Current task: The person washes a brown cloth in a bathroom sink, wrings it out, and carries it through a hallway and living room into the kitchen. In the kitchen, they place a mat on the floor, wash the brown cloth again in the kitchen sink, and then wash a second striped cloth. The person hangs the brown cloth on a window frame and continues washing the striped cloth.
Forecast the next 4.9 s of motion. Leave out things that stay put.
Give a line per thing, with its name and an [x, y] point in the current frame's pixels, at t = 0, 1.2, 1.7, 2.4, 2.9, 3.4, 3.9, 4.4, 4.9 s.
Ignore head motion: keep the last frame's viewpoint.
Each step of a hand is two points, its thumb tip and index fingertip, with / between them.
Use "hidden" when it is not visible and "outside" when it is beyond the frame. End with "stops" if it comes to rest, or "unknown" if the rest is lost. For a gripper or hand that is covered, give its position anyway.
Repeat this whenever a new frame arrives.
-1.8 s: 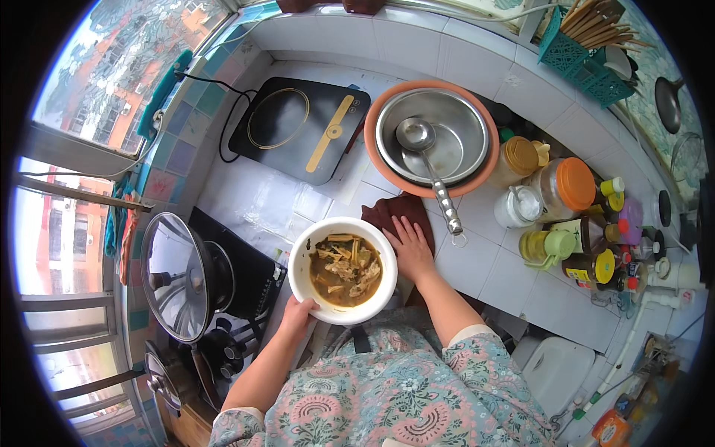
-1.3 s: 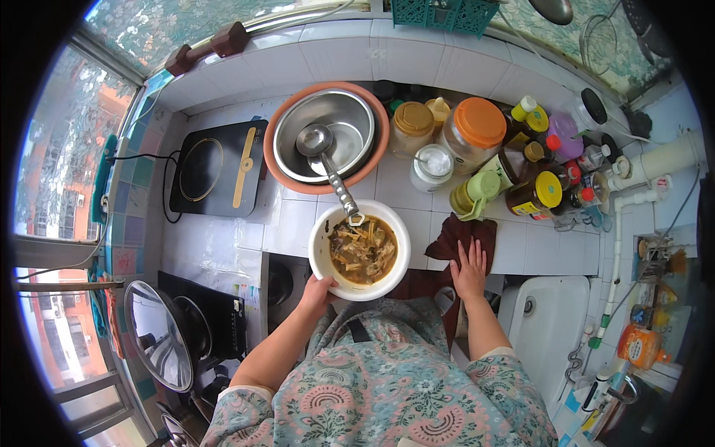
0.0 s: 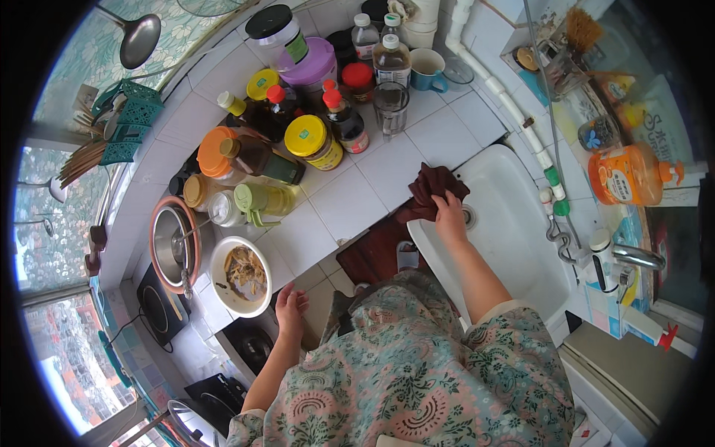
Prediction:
dark brown cloth: [433, 190] [531, 302] [535, 253] [545, 221] [530, 233] [516, 233] [505, 215] [498, 231] [494, 232]
left hand: [293, 290]/[293, 283] [542, 335]/[549, 306] [553, 241]/[564, 240] [560, 208]/[570, 210] [548, 203]/[548, 227] [539, 212]/[546, 222] [536, 195]/[539, 211] [514, 211]/[520, 219] [513, 206]/[516, 215]
right hand: [440, 212]/[435, 197] [567, 340]/[568, 326] [602, 299]/[614, 295] [583, 276]/[592, 272] [544, 243]/[550, 233] [558, 221]/[550, 221] [524, 230]/[530, 224] [547, 214]/[537, 214] [536, 228]/[531, 222]

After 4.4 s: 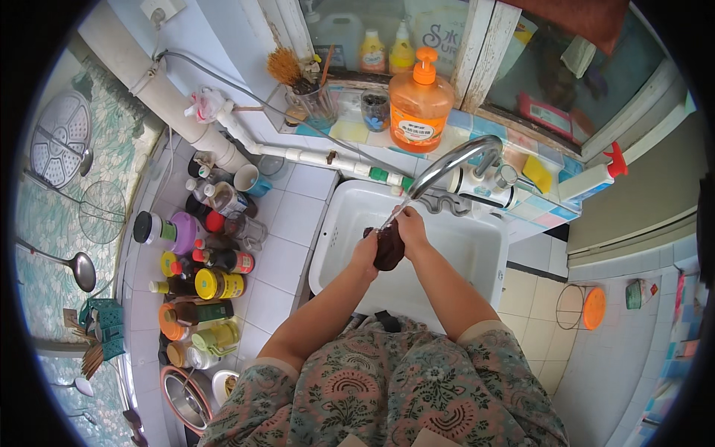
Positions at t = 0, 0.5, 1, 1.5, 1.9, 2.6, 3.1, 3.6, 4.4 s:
dark brown cloth: [387, 247] [382, 251] [383, 269] [411, 288] stops
striped dishcloth: [461, 295] [461, 295] [461, 295] [458, 294] [388, 242] [389, 230] [381, 238] [381, 228] [392, 229]
left hand: [373, 227]/[384, 227] [365, 226]/[376, 229] [373, 242]/[375, 245] [400, 288]/[398, 288] [370, 233]/[380, 235] [388, 225]/[395, 218] [374, 205]/[369, 199] [365, 209]/[387, 210] [381, 199]/[394, 200]
right hand: [396, 206]/[393, 213] [392, 225]/[391, 223] [418, 262]/[422, 261] [444, 302]/[447, 301] [407, 263]/[408, 257] [398, 213]/[391, 210] [382, 210]/[374, 211] [391, 205]/[380, 210] [403, 208]/[390, 207]

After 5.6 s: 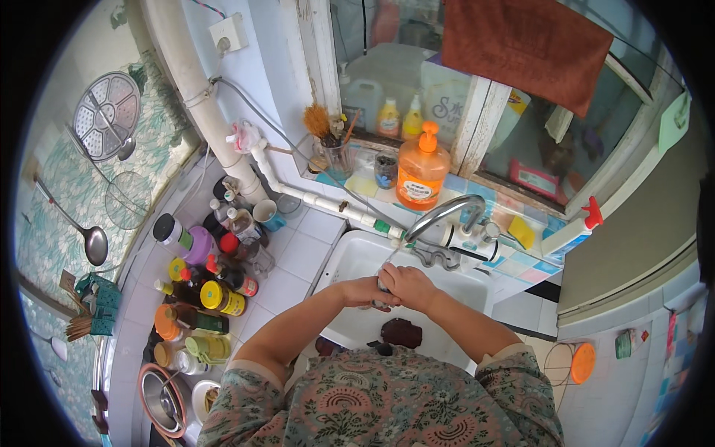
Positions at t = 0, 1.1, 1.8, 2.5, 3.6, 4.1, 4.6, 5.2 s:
striped dishcloth: [383, 293] [401, 278] [423, 291] [437, 307] [513, 204] [516, 198] [528, 201] [455, 290]
large reddish-brown towel: [523, 50] [523, 50] [523, 50] [523, 50] [529, 43] [459, 10] stops
left hand: [396, 303]/[398, 301] [402, 296]/[395, 295] [425, 311]/[418, 309] [429, 309]/[423, 303] outside outside [532, 206]/[536, 190] [487, 271]/[477, 265]
right hand: [395, 288]/[385, 275] [503, 242]/[507, 239] [431, 304]/[421, 284] [430, 314]/[438, 303] [506, 209]/[510, 194] [516, 197]/[522, 190] [566, 186]/[545, 187] [523, 248]/[527, 234]

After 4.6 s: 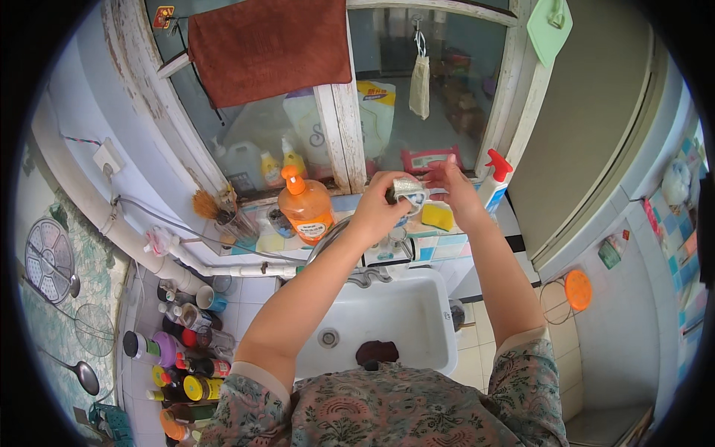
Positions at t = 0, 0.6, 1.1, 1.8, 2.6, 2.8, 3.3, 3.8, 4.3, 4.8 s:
striped dishcloth: [407, 196] [381, 306] [297, 292] [281, 233] [266, 231] [265, 257] [332, 247] [374, 277] [363, 243] [427, 204]
yellow and green sponge: [438, 217] [437, 223] [294, 249] [281, 204] [272, 206] stops
left hand: [412, 199]/[411, 180] [402, 277]/[395, 273] [308, 256]/[306, 238] [284, 211]/[276, 206] [249, 209]/[258, 208] [249, 223]/[266, 217] [308, 244]/[302, 209] [395, 252]/[389, 233] [348, 207]/[363, 209] [404, 233]/[415, 181]
right hand: [446, 159]/[429, 169] [445, 231]/[443, 216] [322, 251]/[317, 240] [307, 221]/[309, 211] [298, 222]/[300, 205] [265, 251]/[268, 232] [310, 202]/[318, 187] [374, 225]/[384, 207] [412, 225]/[413, 210] [464, 167]/[427, 163]

